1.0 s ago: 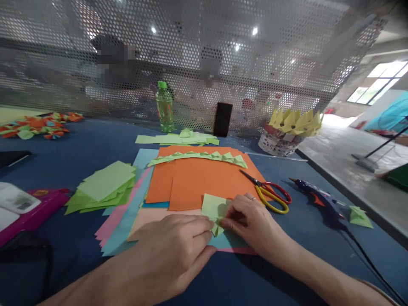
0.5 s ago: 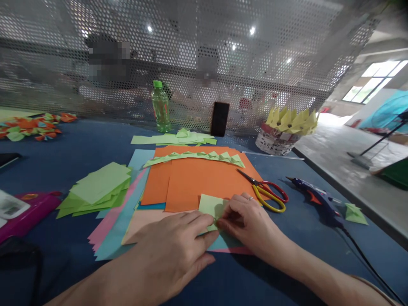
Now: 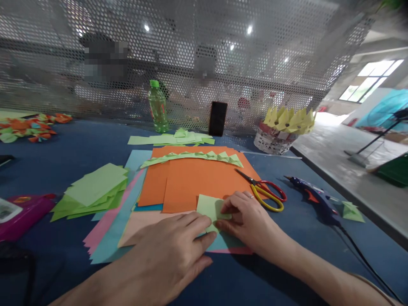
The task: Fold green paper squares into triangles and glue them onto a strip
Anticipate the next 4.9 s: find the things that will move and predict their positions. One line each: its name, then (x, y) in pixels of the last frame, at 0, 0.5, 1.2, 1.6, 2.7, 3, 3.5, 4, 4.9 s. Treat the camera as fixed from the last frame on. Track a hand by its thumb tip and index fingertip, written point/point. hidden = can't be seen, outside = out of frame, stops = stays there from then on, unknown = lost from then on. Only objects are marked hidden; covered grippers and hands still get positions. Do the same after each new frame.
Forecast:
light green origami paper: (211, 212) (213, 212) (214, 213) (214, 214) (219, 201) (214, 212) (216, 220) (214, 217) (213, 215)
left hand: (208, 256)/(215, 244) (210, 256)/(215, 245) (210, 257)/(213, 251) (209, 257)/(212, 252) (200, 227)/(214, 210) (208, 238)/(214, 226) (208, 245)/(211, 234) (212, 252)/(211, 245) (211, 251)/(218, 237)
right hand: (221, 222)/(226, 217) (226, 220)/(229, 211) (223, 225)/(224, 206) (224, 225)/(224, 201) (244, 210)/(226, 203) (235, 222)/(220, 221) (233, 236)/(224, 235) (221, 224)/(226, 226) (221, 222)/(226, 225)

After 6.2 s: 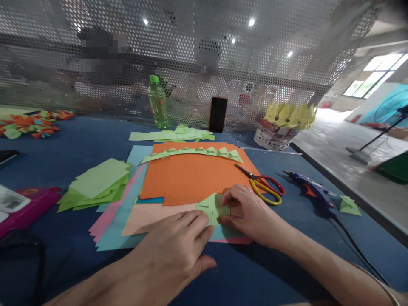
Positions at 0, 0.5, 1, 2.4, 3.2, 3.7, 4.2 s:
light green origami paper: (214, 210) (213, 210) (216, 209) (216, 218) (214, 218) (214, 215) (215, 213)
left hand: (212, 261)/(211, 234) (214, 257)/(209, 239) (216, 248)/(210, 240) (225, 266)/(219, 238) unknown
right hand: (223, 219)/(226, 208) (223, 200)/(222, 189) (232, 199)/(226, 193) (228, 226)/(229, 230) (222, 221)/(227, 222) (223, 220)/(227, 222) (227, 216)/(228, 205)

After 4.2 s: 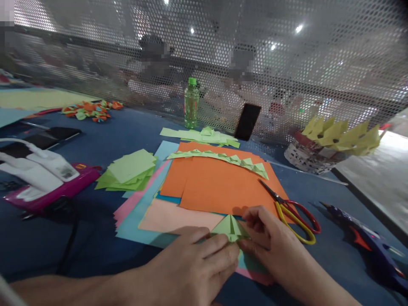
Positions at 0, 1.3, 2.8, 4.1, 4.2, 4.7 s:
light green origami paper: (230, 231) (230, 233) (233, 247) (237, 242) (237, 241) (241, 245)
left hand: (236, 300)/(240, 266) outside/(242, 269) (226, 276)/(236, 265) (233, 299)/(238, 268) outside/(239, 271) outside/(241, 275)
right hand: (243, 239)/(246, 226) (241, 235)/(241, 219) (249, 262)/(241, 260) (253, 260)/(245, 277) (251, 261)/(244, 277) (258, 246)/(256, 249)

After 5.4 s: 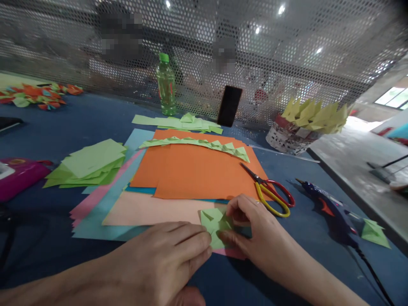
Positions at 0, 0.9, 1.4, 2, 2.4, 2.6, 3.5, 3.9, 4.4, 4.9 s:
left hand: (214, 303)/(214, 258) (213, 296)/(212, 259) (214, 283)/(218, 235) (213, 286)/(213, 250) (215, 305)/(219, 251) outside/(215, 251) (210, 305)/(216, 249) (220, 301)/(221, 246) outside/(216, 246) outside/(217, 249)
right hand: (229, 233)/(231, 222) (240, 221)/(226, 228) (233, 240)/(227, 243) (234, 236)/(225, 246) (236, 235)/(225, 245) (237, 235)/(226, 251) (234, 243)/(229, 257) (237, 242)/(231, 258) (226, 230)/(230, 232) (231, 229)/(232, 228)

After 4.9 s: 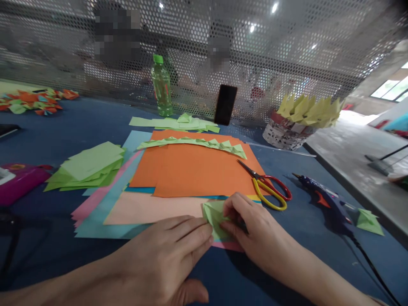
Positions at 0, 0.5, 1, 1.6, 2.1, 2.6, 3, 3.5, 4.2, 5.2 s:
left hand: (218, 293)/(215, 243) (215, 300)/(214, 246) (211, 288)/(219, 241) (215, 284)/(215, 235) (210, 290)/(217, 242) (208, 302)/(221, 247) outside/(216, 247) (205, 304)/(213, 245) outside/(221, 248) outside/(217, 250)
right hand: (229, 224)/(229, 223) (244, 214)/(219, 212) (233, 227)/(227, 233) (233, 230)/(227, 236) (236, 230)/(223, 242) (238, 234)/(225, 247) (236, 235)/(230, 249) (232, 240)/(230, 252) (249, 236)/(241, 246) (231, 222)/(234, 217)

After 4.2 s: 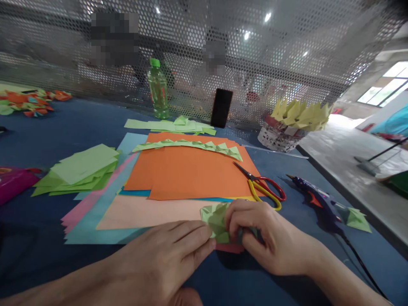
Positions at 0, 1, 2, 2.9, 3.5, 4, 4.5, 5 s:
left hand: outside/(217, 250) outside/(214, 252) (212, 303)/(213, 236) outside/(213, 243) (201, 305)/(213, 244) outside/(218, 245) outside/(221, 242) outside/(218, 244)
right hand: (246, 237)/(238, 248) (228, 224)/(230, 218) (231, 233)/(224, 238) (238, 231)/(234, 242) (237, 230)/(227, 248) (234, 231)/(223, 246) (229, 222)/(233, 225) (230, 224)/(234, 215)

